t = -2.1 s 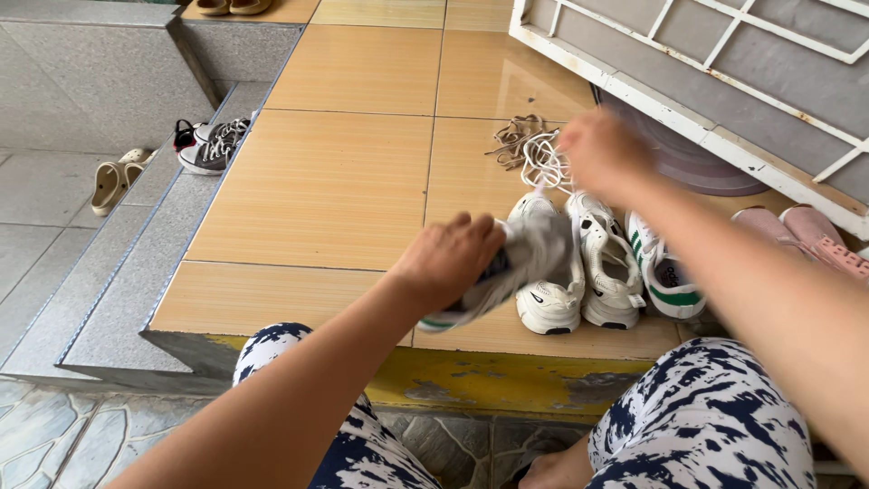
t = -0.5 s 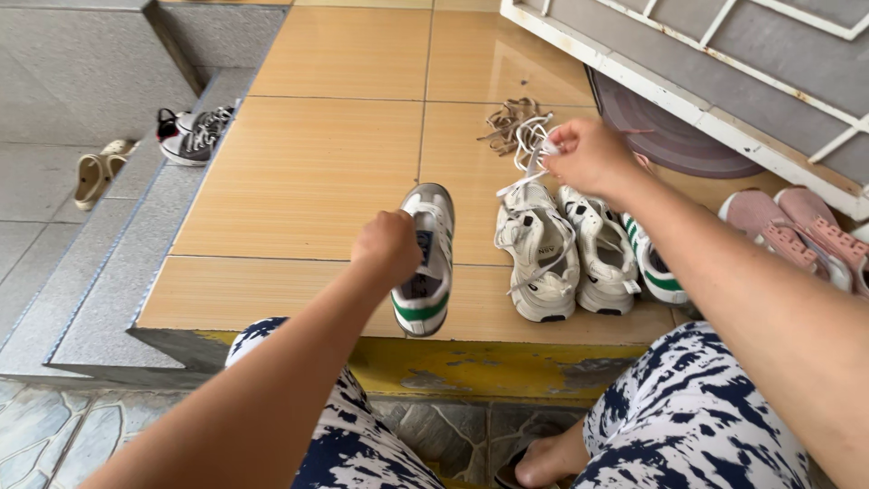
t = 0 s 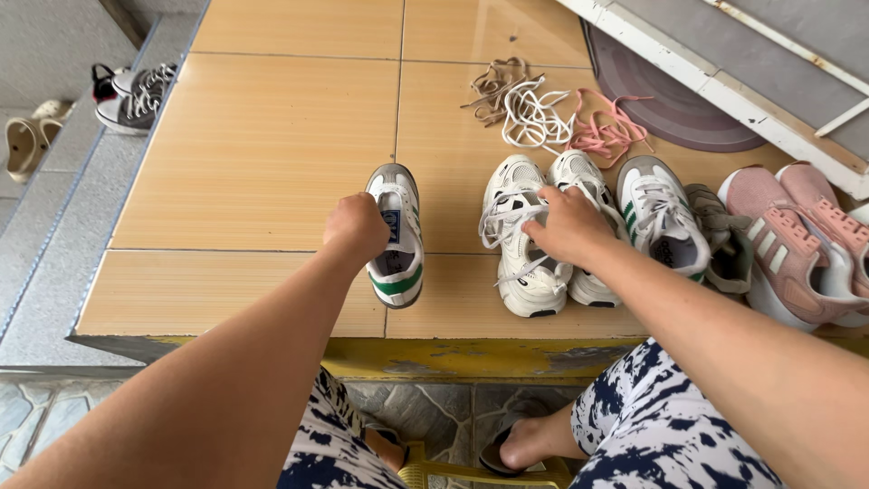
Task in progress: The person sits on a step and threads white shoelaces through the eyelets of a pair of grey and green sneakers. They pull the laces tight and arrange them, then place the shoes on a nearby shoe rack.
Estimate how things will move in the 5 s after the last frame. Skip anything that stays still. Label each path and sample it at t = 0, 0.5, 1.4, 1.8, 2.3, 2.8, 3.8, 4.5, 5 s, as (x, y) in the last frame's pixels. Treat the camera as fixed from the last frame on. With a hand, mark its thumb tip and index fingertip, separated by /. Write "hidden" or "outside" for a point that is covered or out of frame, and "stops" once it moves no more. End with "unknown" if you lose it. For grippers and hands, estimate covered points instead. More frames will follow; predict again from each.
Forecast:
white sneaker with green stripes: (395, 236) (401, 248) (386, 256) stops
white sneaker with green stripes: (661, 220) (661, 220) (661, 220) (661, 220) (666, 233) (676, 248) (464, 106) (375, 156) (465, 227)
flat white shoelace: (513, 220) (507, 213) (484, 34) (424, 135) stops
flat white shoelace: (659, 204) (659, 204) (659, 204) (659, 204) (659, 204) (659, 204) (474, 80) (411, 162) (486, 101)
left hand: (372, 229)/(369, 219) (413, 210)/(403, 195) (455, 51)/(456, 57) (408, 83)/(415, 98) (480, 186)/(492, 171) (591, 225)/(583, 195) (488, 192)/(389, 81) (406, 218)/(357, 106) (471, 131)/(467, 127)
right hand: (525, 229)/(543, 194) (538, 211)/(552, 204) (505, 62)/(503, 62) (506, 141)/(497, 100) (626, 239)/(655, 214) (662, 311)/(654, 282) (497, 260)/(486, 225) (432, 182)/(428, 150) (487, 113)/(474, 120)

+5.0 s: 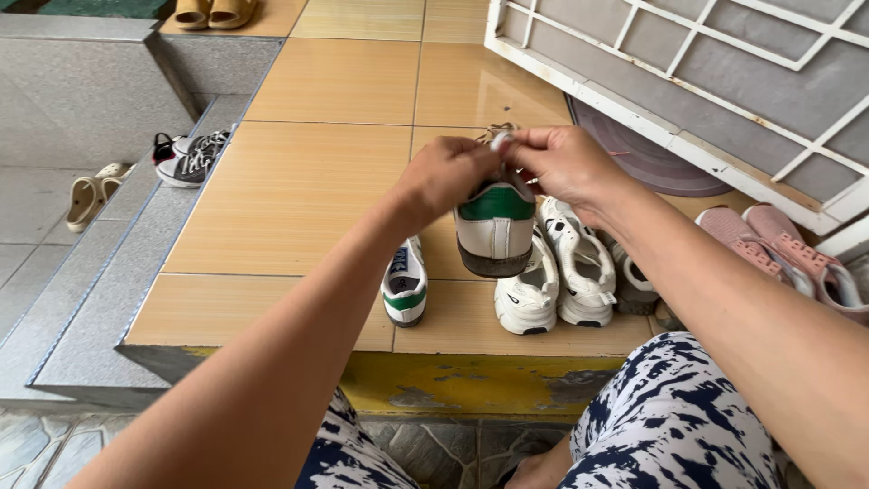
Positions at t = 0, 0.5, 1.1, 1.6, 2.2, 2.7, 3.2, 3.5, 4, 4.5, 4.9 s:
white sneaker with green stripes: (494, 217) (488, 229) (494, 229) (495, 241) (498, 226) (500, 226) (501, 229) (504, 238) (496, 223) (498, 218) (478, 219)
flat white shoelace: (500, 143) (486, 181) (498, 177) (507, 196) (510, 168) (506, 166) (509, 166) (500, 186) (507, 161) (492, 159) (496, 157)
left hand: (490, 164)/(485, 164) (468, 167)/(471, 187) (492, 177)/(494, 179) (494, 191)/(503, 188) (505, 167)/(507, 162) (503, 162)/(510, 170) (502, 163)/(508, 178) (497, 159)/(505, 172) (490, 139)/(501, 150) (464, 146)/(473, 158) (462, 149)/(468, 156)
right hand: (501, 151)/(491, 157) (500, 175)/(494, 186) (517, 166)/(508, 176) (529, 193)/(534, 212) (519, 159)/(514, 179) (515, 157)/(503, 177) (517, 159)/(507, 171) (510, 195)/(499, 200) (525, 149)/(522, 153) (518, 160)/(513, 167) (540, 146)/(539, 140)

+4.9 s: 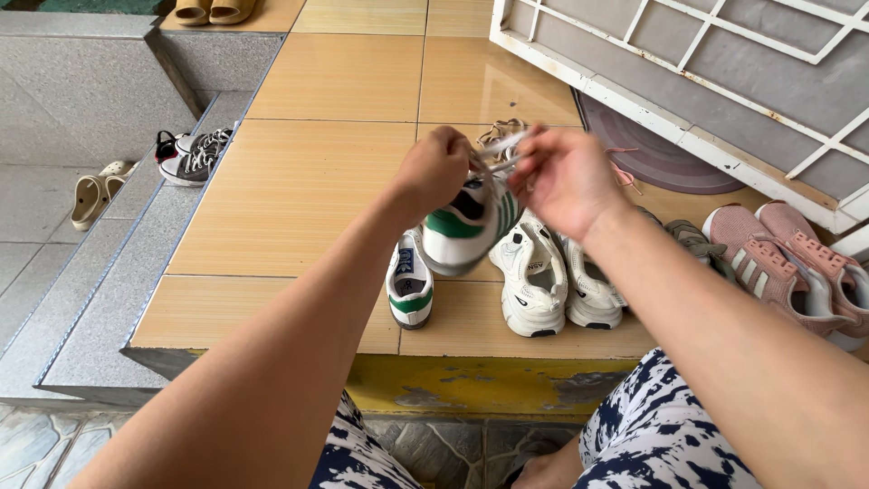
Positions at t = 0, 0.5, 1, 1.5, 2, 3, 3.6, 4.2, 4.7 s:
white sneaker with green stripes: (470, 220) (481, 231) (482, 224) (486, 256) (503, 229) (493, 182) (483, 187) (508, 220) (513, 221)
flat white shoelace: (494, 152) (493, 181) (485, 163) (496, 206) (497, 179) (524, 159) (501, 170) (525, 127) (528, 195)
left hand: (459, 145)/(466, 151) (486, 132)/(483, 137) (463, 122)/(466, 129) (451, 198)/(454, 175) (483, 265)/(457, 225) (482, 224)/(474, 203) (468, 232)/(462, 209) (485, 257)/(480, 236) (499, 259)/(490, 241)
right hand: (539, 141)/(538, 135) (483, 198)/(497, 191) (494, 191)/(498, 193) (501, 202)/(497, 202) (505, 158)/(498, 157) (554, 133)/(549, 144) (599, 130)/(600, 101) (555, 38)/(546, 60) (522, 179)/(539, 157)

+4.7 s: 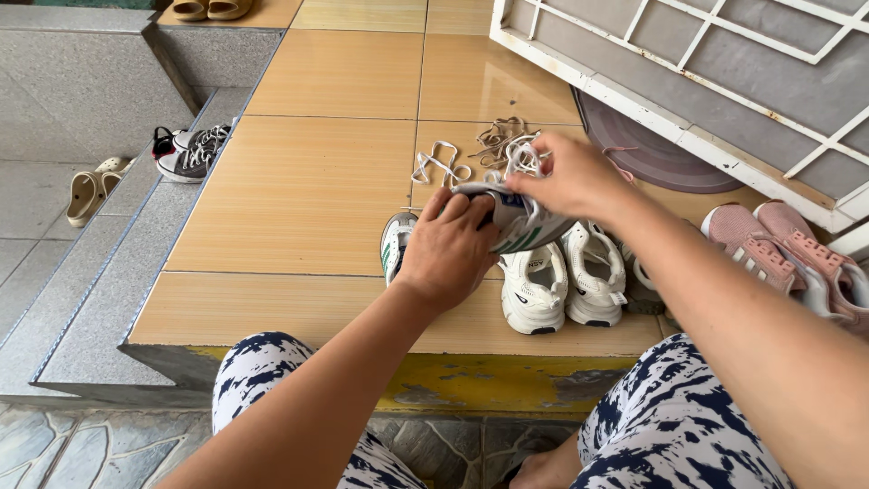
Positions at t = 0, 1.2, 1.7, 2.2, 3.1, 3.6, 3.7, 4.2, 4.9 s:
white sneaker with green stripes: (509, 220) (494, 222) (504, 234) (500, 241) (483, 214) (481, 215) (485, 221) (498, 226) (492, 241)
flat white shoelace: (524, 193) (509, 190) (530, 197) (513, 193) (500, 143) (497, 200) (510, 198) (506, 182) (500, 176)
left hand: (496, 258)/(486, 240) (479, 205)/(468, 182) (475, 199)/(470, 196) (485, 200)/(462, 209) (452, 182)/(441, 174) (457, 192)/(442, 189) (467, 194)/(452, 188) (483, 186)/(477, 178) (472, 179)/(470, 183)
right hand: (517, 177)/(534, 155) (519, 185)/(520, 185) (518, 168)/(530, 190) (505, 147)/(491, 163) (538, 122)/(528, 128) (537, 146)/(540, 123) (509, 166)/(506, 145) (508, 167)/(514, 169) (502, 184)/(505, 176)

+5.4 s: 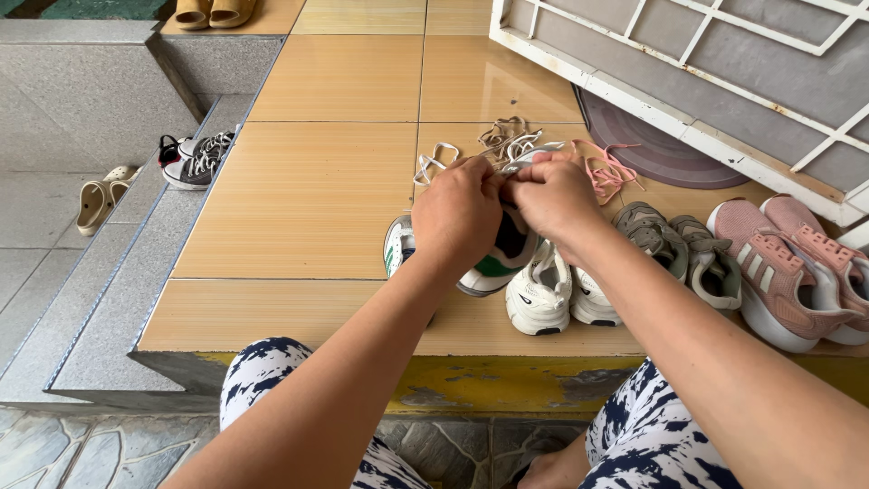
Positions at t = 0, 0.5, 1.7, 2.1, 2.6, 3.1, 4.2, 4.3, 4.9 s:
white sneaker with green stripes: (502, 247) (494, 222) (486, 196) (496, 198) (476, 198) (485, 217) (473, 250) (490, 252) (496, 241)
flat white shoelace: (511, 168) (515, 178) (491, 162) (497, 155) (453, 154) (457, 167) (437, 208) (459, 209) (469, 228)
left hand: (490, 177)/(488, 185) (485, 185)/(478, 187) (460, 185)/(446, 189) (468, 176)/(466, 161) (436, 139)/(432, 154) (452, 146)/(457, 152) (415, 163)/(410, 166) (439, 179)/(426, 165) (476, 200)/(469, 206)
right hand: (505, 188)/(511, 185) (516, 167)/(515, 166) (527, 191)/(551, 171) (519, 183)/(529, 168) (507, 206)/(515, 201) (515, 203)/(521, 199) (509, 236)/(505, 225) (518, 229)/(516, 219) (509, 195)/(512, 178)

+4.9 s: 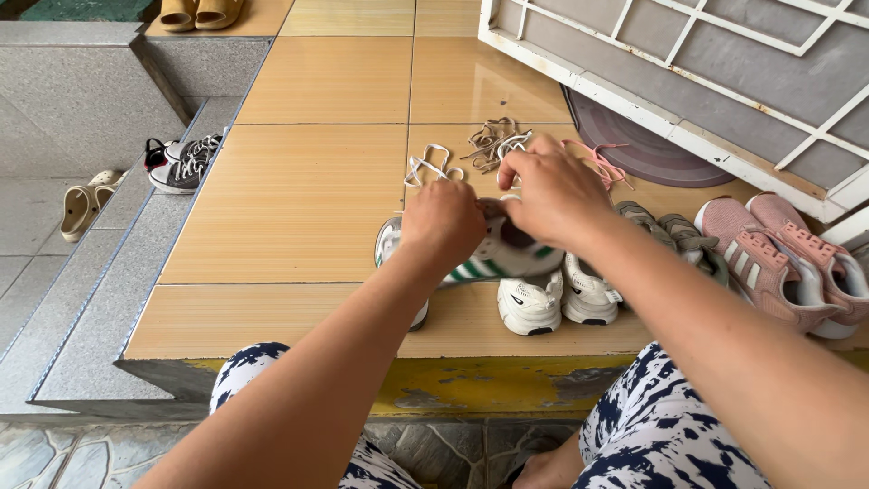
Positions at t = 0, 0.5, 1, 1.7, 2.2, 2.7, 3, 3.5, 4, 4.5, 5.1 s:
white sneaker with green stripes: (492, 247) (483, 230) (488, 230) (480, 224) (488, 241) (529, 243) (491, 250) (478, 206) (473, 192) (467, 163) (466, 199)
flat white shoelace: (465, 234) (473, 249) (472, 246) (469, 240) (490, 213) (428, 168) (492, 219) (491, 165) (493, 157) (488, 183) (505, 209)
left hand: (471, 206)/(465, 212) (455, 203)/(458, 214) (472, 190)/(471, 196) (457, 189)/(452, 195) (483, 205)/(486, 196) (351, 114)/(356, 110) (498, 104)/(510, 76) (500, 205)/(463, 211) (493, 200)/(478, 181) (480, 186)/(450, 145) (495, 196)/(465, 171)
right hand: (505, 201)/(507, 184) (477, 207)/(482, 204) (482, 198)/(480, 205) (483, 212)/(479, 219) (510, 178)/(507, 176) (574, 207)/(572, 201) (539, 264)/(529, 262) (521, 227)/(522, 226) (496, 181)/(507, 168) (485, 247)/(501, 259) (499, 167)/(500, 166)

